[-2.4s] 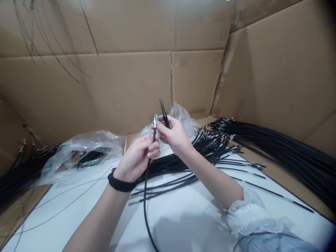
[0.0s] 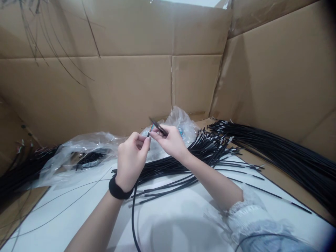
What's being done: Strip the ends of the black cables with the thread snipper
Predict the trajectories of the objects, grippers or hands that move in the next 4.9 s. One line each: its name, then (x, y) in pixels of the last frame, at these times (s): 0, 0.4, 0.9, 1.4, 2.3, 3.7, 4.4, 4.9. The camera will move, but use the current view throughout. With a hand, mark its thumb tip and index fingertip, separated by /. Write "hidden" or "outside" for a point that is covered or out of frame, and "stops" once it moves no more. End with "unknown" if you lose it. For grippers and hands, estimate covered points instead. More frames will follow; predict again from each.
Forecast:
black thread snipper: (159, 127) (153, 131) (151, 139) (149, 148) (164, 118) stops
black cable: (133, 210) (135, 213) (138, 216) (137, 216) (132, 216) (125, 220) (132, 225) (131, 226)
left hand: (150, 140)/(147, 144) (144, 138)/(144, 144) (145, 141)/(145, 145) (145, 147)/(144, 154) (149, 139)/(147, 144) (152, 137)/(153, 145) (148, 141)/(146, 138) (149, 144)/(148, 138)
right hand: (150, 133)/(151, 137) (148, 133)/(152, 135) (148, 141)/(152, 142) (147, 149)/(153, 152) (152, 126)/(156, 128) (157, 123)/(162, 124) (154, 129)/(164, 134) (154, 130)/(161, 130)

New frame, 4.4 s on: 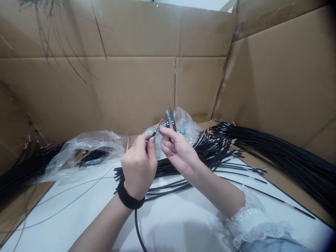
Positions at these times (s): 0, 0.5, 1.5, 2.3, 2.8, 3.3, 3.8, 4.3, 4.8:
black thread snipper: (171, 121) (171, 119) (176, 118) (172, 124) (172, 130) (163, 127) (168, 116) (160, 133) (155, 132)
black cable: (136, 220) (136, 221) (134, 217) (139, 220) (131, 216) (137, 217) (139, 208) (139, 208) (141, 210)
left hand: (152, 140)/(150, 137) (153, 143)/(152, 137) (152, 136)/(152, 140) (152, 140)/(150, 138) (155, 136)/(153, 148) (152, 140)/(151, 140) (149, 135)/(151, 141) (149, 134)/(150, 141) (143, 136)/(143, 139)
right hand: (159, 129)/(169, 134) (159, 129)/(166, 130) (158, 127)/(162, 125) (158, 129)/(167, 135) (157, 133)/(159, 134) (153, 132)/(155, 131) (162, 123)/(161, 126) (154, 136)/(154, 135) (152, 136)/(148, 136)

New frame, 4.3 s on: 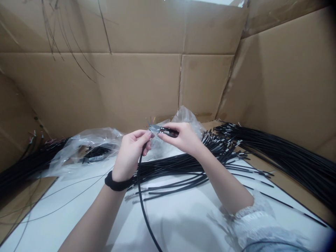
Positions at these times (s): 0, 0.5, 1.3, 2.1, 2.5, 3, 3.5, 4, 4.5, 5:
black thread snipper: (164, 131) (160, 130) (165, 129) (171, 125) (183, 114) (182, 114) (191, 111) (178, 123) (180, 123) (181, 123)
black cable: (142, 207) (144, 209) (143, 211) (137, 210) (144, 215) (139, 216) (142, 212) (126, 230) (134, 226) (131, 235)
left hand: (154, 132)/(154, 139) (148, 133)/(147, 137) (149, 130)/(149, 138) (152, 130)/(154, 133) (155, 138)/(156, 138) (160, 139)/(159, 139) (169, 136)/(173, 146) (160, 144)/(165, 134) (153, 133)/(157, 138) (158, 137)/(161, 148)
right hand: (159, 135)/(159, 134) (156, 134)/(152, 134) (160, 134)/(157, 133) (169, 128)/(173, 134) (168, 120)/(166, 123) (167, 123)/(168, 125) (175, 118)/(173, 122) (163, 130)/(171, 134) (162, 130)/(165, 134) (164, 131)/(162, 132)

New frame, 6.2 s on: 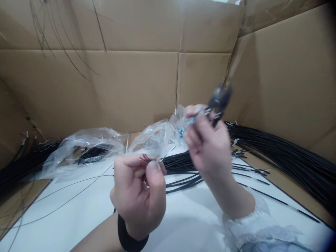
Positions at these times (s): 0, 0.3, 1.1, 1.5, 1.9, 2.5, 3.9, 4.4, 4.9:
black thread snipper: (218, 105) (209, 101) (187, 121) (189, 121) (142, 170) (201, 122) (145, 138) stops
black cable: (144, 178) (147, 175) (119, 149) (133, 169) (144, 186) (198, 129) (155, 163) stops
left hand: (149, 158)/(149, 160) (152, 158)/(151, 156) (132, 138)/(120, 132) unknown
right hand: (195, 114)/(188, 119) (196, 102)/(192, 108) (187, 127)/(187, 129) (186, 118)/(185, 122) (134, 180)/(126, 189) (192, 124)/(188, 123) (135, 148)/(136, 149) stops

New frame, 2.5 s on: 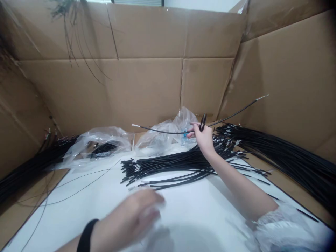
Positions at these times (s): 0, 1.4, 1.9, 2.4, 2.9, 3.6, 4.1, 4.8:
black thread snipper: (203, 122) (151, 135) (150, 138) (150, 136) (153, 135) (149, 136) (155, 133) (151, 136)
black cable: (200, 129) (160, 157) (157, 158) (157, 157) (156, 158) (155, 158) (157, 159) (156, 162)
left hand: (155, 211)/(164, 203) (141, 141)/(140, 143) (140, 145)/(139, 148) (142, 144)/(142, 148) (144, 143)/(142, 145) (142, 141)/(140, 146) (144, 145)/(143, 149) (142, 151)/(140, 156)
right hand: (194, 124)/(190, 124) (142, 143)/(142, 145) (141, 143)/(142, 144) (141, 141)/(143, 143) (144, 138)/(147, 143) (141, 141)/(145, 144) (147, 142)/(149, 146) (146, 146)/(150, 148)

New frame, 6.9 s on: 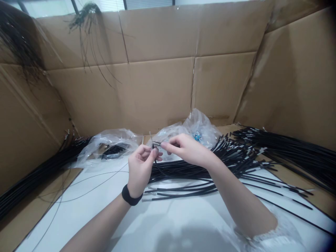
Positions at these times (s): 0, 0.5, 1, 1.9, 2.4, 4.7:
black thread snipper: (160, 143) (166, 146) (165, 133) (185, 126) (175, 134) hidden
black cable: (169, 178) (172, 175) (165, 177) (174, 190) (175, 192) (179, 192)
left hand: (158, 149)/(155, 154) (159, 153)/(158, 156) (157, 135)/(157, 134) (157, 132)/(161, 135) (165, 139)/(165, 140) (161, 143)/(162, 145)
right hand: (161, 144)/(173, 156) (160, 148)/(172, 157) (160, 131)/(168, 144) (176, 125)/(186, 135) (172, 137)/(179, 142) unknown

